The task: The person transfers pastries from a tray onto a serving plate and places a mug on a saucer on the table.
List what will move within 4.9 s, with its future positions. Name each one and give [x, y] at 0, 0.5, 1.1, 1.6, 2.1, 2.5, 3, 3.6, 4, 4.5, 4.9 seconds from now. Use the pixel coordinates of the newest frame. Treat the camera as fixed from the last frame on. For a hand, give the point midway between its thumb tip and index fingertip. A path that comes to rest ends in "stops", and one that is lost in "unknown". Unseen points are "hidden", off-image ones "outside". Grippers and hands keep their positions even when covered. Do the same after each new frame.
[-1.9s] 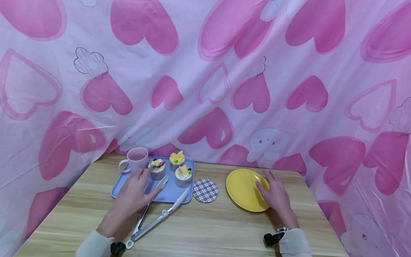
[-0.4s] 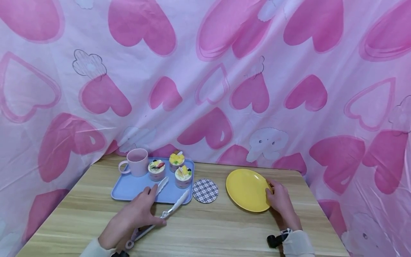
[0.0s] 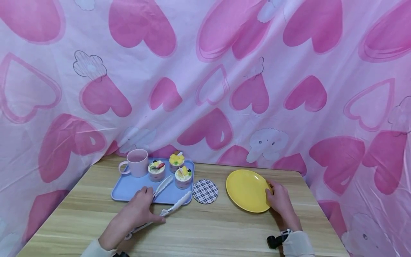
white and metal tongs: [159, 213] [160, 206] [162, 200] [163, 198] [162, 197] [162, 196] [162, 195] [162, 194] [164, 194] [166, 193] [169, 192]
cupcake with mango and blueberry: [183, 177] [183, 177] [183, 177] [183, 177] [184, 176] [184, 176] [184, 176] [185, 175] [187, 174] [188, 174] [191, 172]
left hand: [159, 209] [158, 208] [159, 198] [161, 195] [161, 197] [161, 196] [160, 195] [160, 194] [161, 194] [163, 191] [167, 190]

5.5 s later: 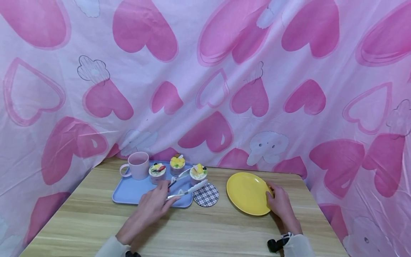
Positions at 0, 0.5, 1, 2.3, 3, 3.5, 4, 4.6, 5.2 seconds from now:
white and metal tongs: [176, 193] [180, 193] [186, 192] [201, 192] [211, 190] [218, 190] [224, 190] [230, 191] [233, 191]
cupcake with mango and blueberry: [198, 174] [202, 175] [207, 175] [220, 175] [229, 174] [235, 174] [241, 175] [246, 177] [249, 179]
left hand: [175, 192] [179, 192] [185, 191] [199, 190] [209, 188] [216, 190] [223, 190] [228, 189] [232, 188]

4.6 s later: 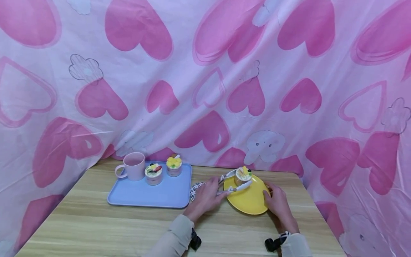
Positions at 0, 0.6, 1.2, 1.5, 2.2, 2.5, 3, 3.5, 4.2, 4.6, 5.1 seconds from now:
white and metal tongs: [227, 191] [230, 191] [231, 192] [230, 192] [227, 192] [223, 191] [217, 191] [208, 190] [195, 189] [189, 187] [181, 185]
left hand: [226, 189] [229, 188] [229, 192] [228, 192] [224, 191] [221, 189] [215, 189] [206, 187] [192, 185] [186, 183] [177, 180]

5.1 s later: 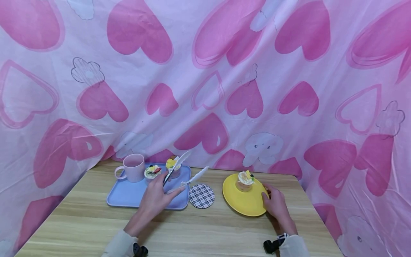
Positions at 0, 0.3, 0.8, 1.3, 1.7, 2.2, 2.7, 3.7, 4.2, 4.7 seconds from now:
white and metal tongs: [180, 186] [175, 185] [169, 186] [165, 186] [162, 185] [156, 184] [150, 186] [146, 190] stops
left hand: [176, 181] [171, 180] [164, 181] [160, 181] [157, 180] [150, 181] [144, 183] [140, 186] [140, 189] [139, 194]

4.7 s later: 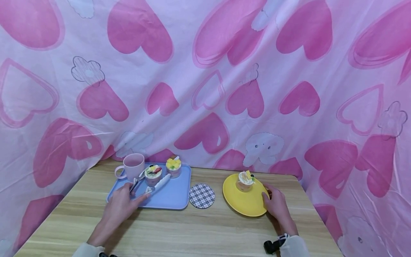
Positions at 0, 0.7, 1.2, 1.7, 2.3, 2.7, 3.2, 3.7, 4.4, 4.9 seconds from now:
white and metal tongs: [145, 191] [142, 191] [142, 190] [143, 190] [143, 188] [143, 187] [147, 187] [151, 188] [159, 189] [166, 191]
cupcake with strawberry slice: [153, 175] [153, 174] [154, 173] [154, 172] [154, 171] [155, 170] [159, 170] [164, 170] [173, 171] [181, 174]
left hand: [139, 193] [137, 196] [137, 195] [137, 192] [138, 191] [138, 189] [143, 189] [148, 191] [156, 191] [164, 194]

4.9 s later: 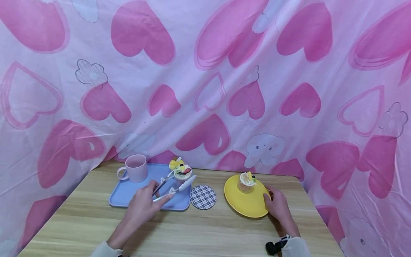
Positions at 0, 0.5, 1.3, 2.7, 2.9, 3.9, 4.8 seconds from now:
white and metal tongs: [168, 192] [174, 193] [187, 195] [205, 198] [206, 198] [217, 201] [219, 203]
cupcake with strawberry slice: [182, 175] [189, 177] [202, 179] [219, 182] [221, 183] [231, 187] [238, 191]
left hand: [166, 195] [172, 196] [186, 196] [203, 197] [205, 197] [215, 201] [217, 205]

